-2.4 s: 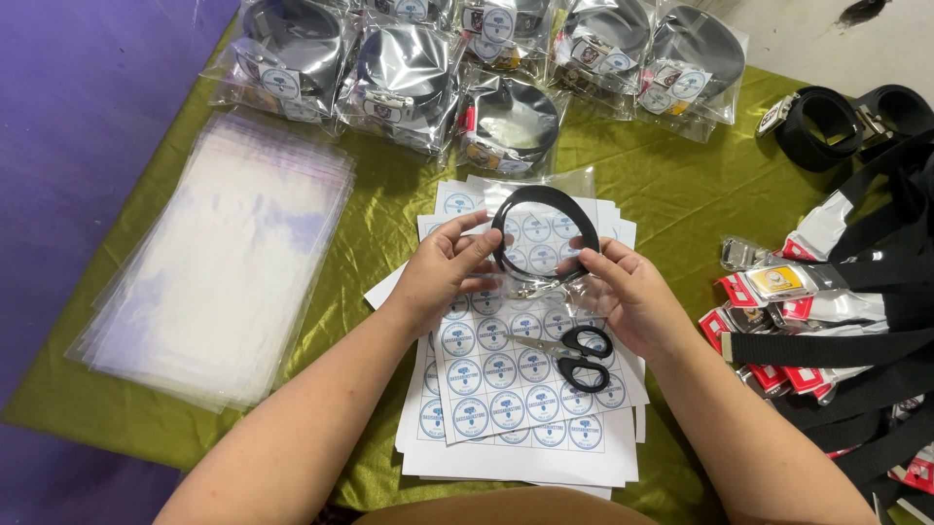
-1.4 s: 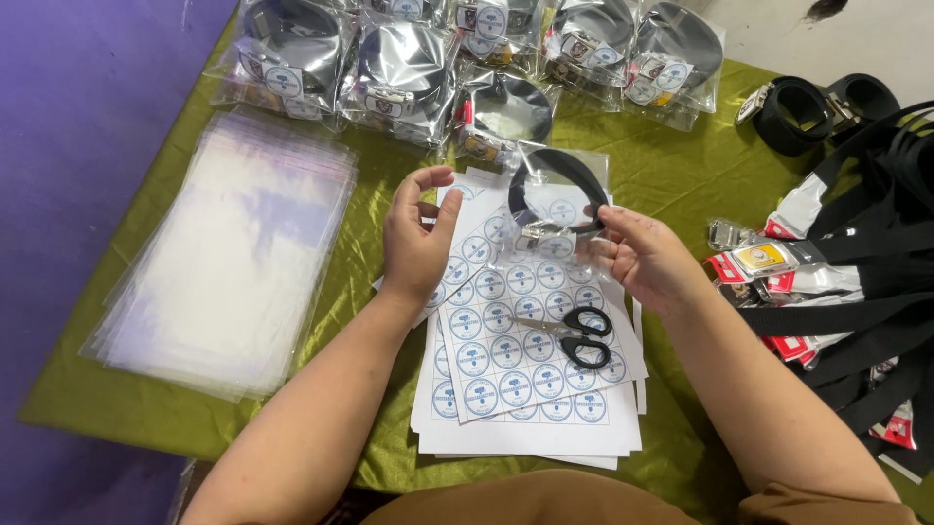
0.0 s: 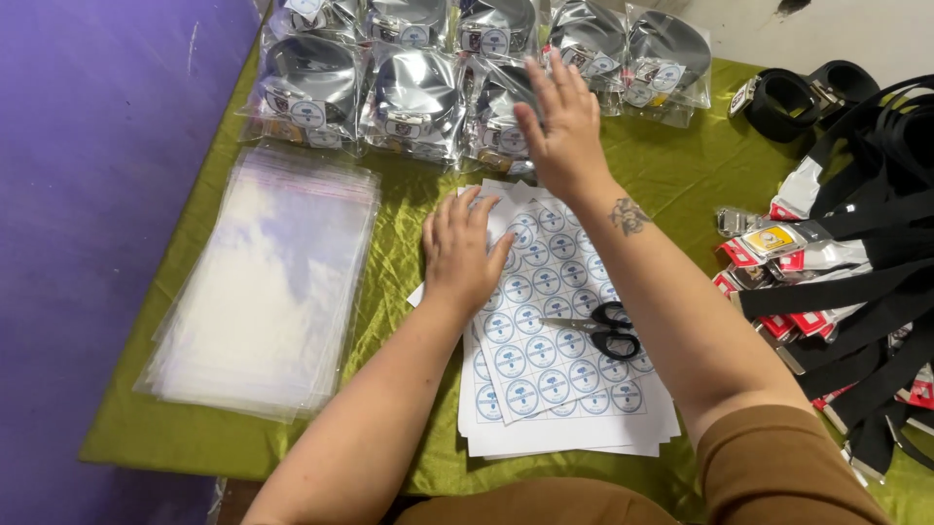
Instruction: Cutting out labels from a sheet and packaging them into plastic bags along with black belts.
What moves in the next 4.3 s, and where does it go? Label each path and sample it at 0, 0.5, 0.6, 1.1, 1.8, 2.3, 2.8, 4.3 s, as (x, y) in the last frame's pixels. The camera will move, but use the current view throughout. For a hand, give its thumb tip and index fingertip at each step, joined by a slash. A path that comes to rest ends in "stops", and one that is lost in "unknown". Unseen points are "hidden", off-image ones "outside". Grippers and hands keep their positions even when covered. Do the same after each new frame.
black belt with yellow buckle and red tag: (868, 220) (868, 220) (868, 220) (868, 220) (868, 220) (880, 210) (762, 241) (679, 237)
paper strip of round blue labels: (467, 270) (467, 270) (467, 270) (504, 257) (512, 262) (508, 261) (499, 260) (499, 260)
left hand: (510, 234)/(493, 198) (510, 259)/(505, 224) (511, 256)/(507, 228) (521, 266)/(514, 229) (530, 260)/(529, 256) (536, 255)/(545, 247) (578, 283)/(573, 260) (495, 209)/(479, 178)
right hand: (519, 103)/(528, 61) (532, 156)/(530, 108) (556, 200)/(552, 173) (605, 307)/(603, 282) (699, 274)/(703, 265) (705, 269)/(735, 237) (554, 358)/(547, 317) (587, 253)/(580, 244)

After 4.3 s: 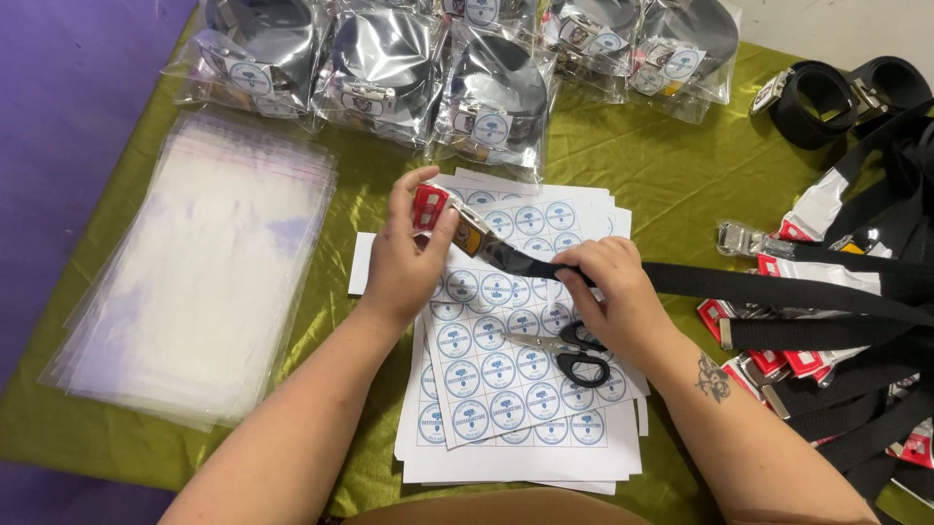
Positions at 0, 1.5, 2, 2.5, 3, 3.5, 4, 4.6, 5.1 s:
black belt with yellow buckle and red tag: (657, 277) (643, 295) (570, 255) (498, 267) (507, 310) (425, 196) (419, 265) (431, 271) (432, 265)
left hand: (452, 215)/(438, 176) (508, 257)/(506, 281) (466, 253)/(465, 213) (421, 239)/(446, 226) (537, 333)/(565, 382) (557, 342)/(602, 396) (453, 263)/(465, 242) (521, 340)/(532, 290) (521, 321)/(536, 307)
right hand: (560, 270)/(552, 259) (566, 281)/(557, 258) (599, 253)/(593, 237) (595, 269)/(579, 250) (595, 265)/(602, 272) (599, 255)/(588, 238) (627, 241)/(632, 207) (634, 287)/(603, 230) (640, 240)/(632, 215)

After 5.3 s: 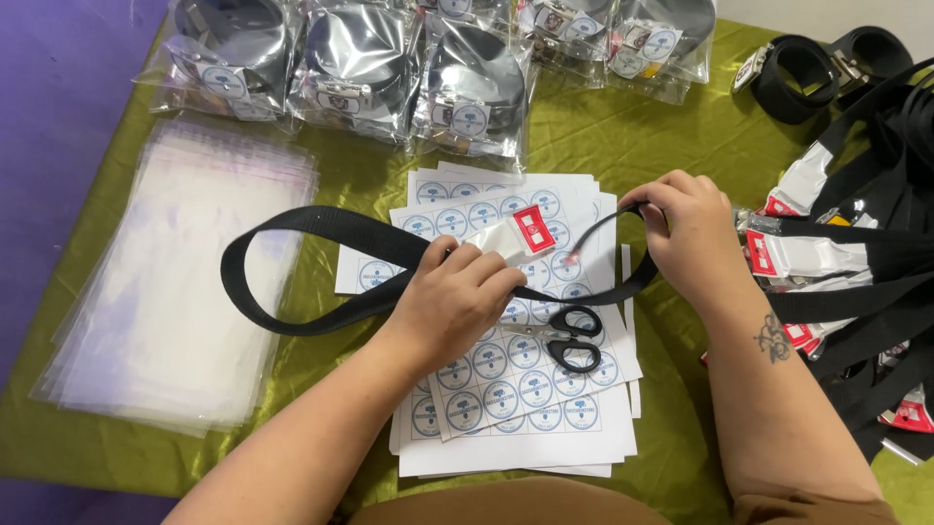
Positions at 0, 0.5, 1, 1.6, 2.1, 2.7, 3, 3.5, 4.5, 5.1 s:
black belt with yellow buckle and red tag: (414, 254) (418, 258) (416, 255) (421, 261) (481, 272) (501, 269) (521, 265) (528, 266) (533, 249) (555, 239)
left hand: (502, 290)/(512, 280) (511, 299)/(520, 291) (506, 299)/(506, 273) (503, 293)/(501, 269) (480, 291)/(494, 284) (485, 291)/(496, 289) (483, 294)/(495, 293) (503, 297)/(528, 259) (507, 301)/(498, 297) (513, 305)/(498, 296)
right hand: (647, 212)/(628, 205) (574, 242)/(572, 230) (560, 271)/(545, 217) (548, 289)/(536, 277) (609, 250)/(601, 265) (589, 270)/(572, 263) (631, 254)/(620, 259) (596, 292)/(585, 295) (564, 288)/(550, 273) (612, 273)/(594, 269)

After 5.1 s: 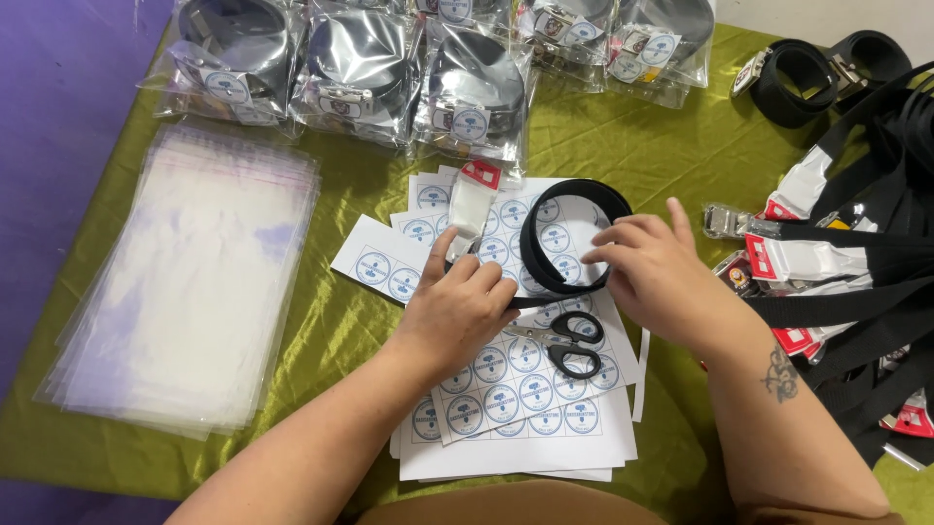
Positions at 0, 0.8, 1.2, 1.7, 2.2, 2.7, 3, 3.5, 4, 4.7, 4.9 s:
left hand: (513, 307)/(498, 299) (464, 288)/(498, 262) (468, 281)/(494, 270) (477, 282)/(500, 271) (510, 290)/(519, 258) (498, 270)/(502, 232) (505, 287)/(509, 271) (493, 276)/(490, 270) (475, 255)/(460, 256) (481, 262)/(467, 264) (500, 281)/(503, 242)
right hand: (611, 276)/(593, 271) (578, 281)/(567, 272) (547, 301)/(535, 285) (569, 291)/(561, 283) (540, 288)/(533, 271) (561, 270)/(552, 257) (541, 297)/(529, 279) (558, 312)/(553, 271) (581, 297)/(585, 287) (592, 287)/(582, 285) (595, 285)/(581, 289)

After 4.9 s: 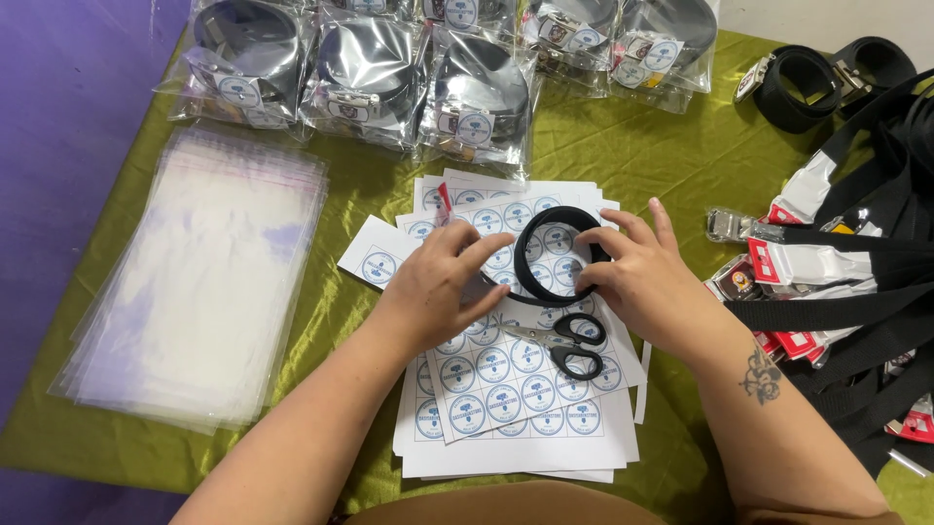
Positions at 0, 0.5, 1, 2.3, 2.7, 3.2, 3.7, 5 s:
black belt with yellow buckle and red tag: (552, 257) (542, 252) (538, 246) (548, 233) (547, 231) (556, 232) (587, 215) (550, 251)
clear plastic bag: (203, 277) (203, 277) (203, 277) (443, 200) (424, 191) (412, 172) (415, 130) (461, 190)
left hand: (503, 282)/(507, 244) (509, 294)/(519, 239) (330, 199)/(288, 152) (513, 286)/(516, 289) (488, 266)/(488, 258) (459, 252)/(476, 239) (427, 229)/(456, 211) (406, 231)/(454, 230)
right hand: (598, 287)/(584, 291) (561, 263)/(572, 202) (529, 302)/(544, 225) (563, 268)/(563, 214) (568, 260)/(562, 216) (583, 257)/(573, 215) (603, 231)/(603, 193) (566, 263)/(553, 229)

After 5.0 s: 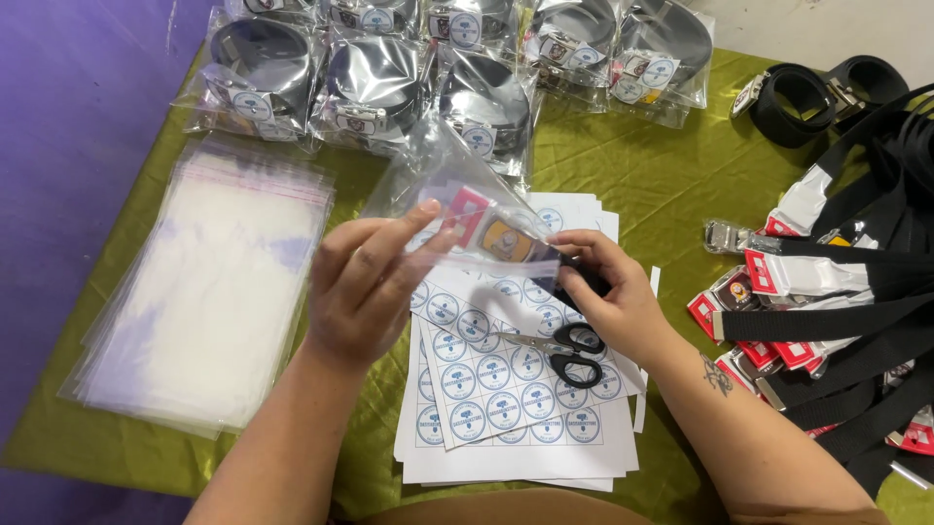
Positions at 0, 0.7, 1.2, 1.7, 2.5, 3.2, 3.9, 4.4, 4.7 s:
black belt with yellow buckle and red tag: (547, 261) (528, 288) (580, 322) (578, 271) (554, 290) (533, 267) (531, 265) (505, 265) (483, 248)
clear plastic bag: (460, 201) (435, 159) (433, 193) (388, 200) (413, 221) (474, 230) (481, 231) (469, 236) (456, 233)
left hand: (407, 240)/(452, 239) (334, 180)/(371, 126) (450, 261)/(470, 216) (443, 266)/(469, 208) (469, 298)/(513, 239) (539, 363)/(601, 334) (400, 236)/(463, 214) (453, 246)/(468, 234) (424, 231)/(452, 215)
right hand: (563, 272)/(550, 239) (553, 298)/(527, 275) (595, 315)/(572, 292) (600, 279)/(581, 242) (572, 294)/(555, 251) (559, 279)/(541, 248) (558, 278)/(588, 204) (520, 326)/(627, 230) (538, 311)/(563, 277)

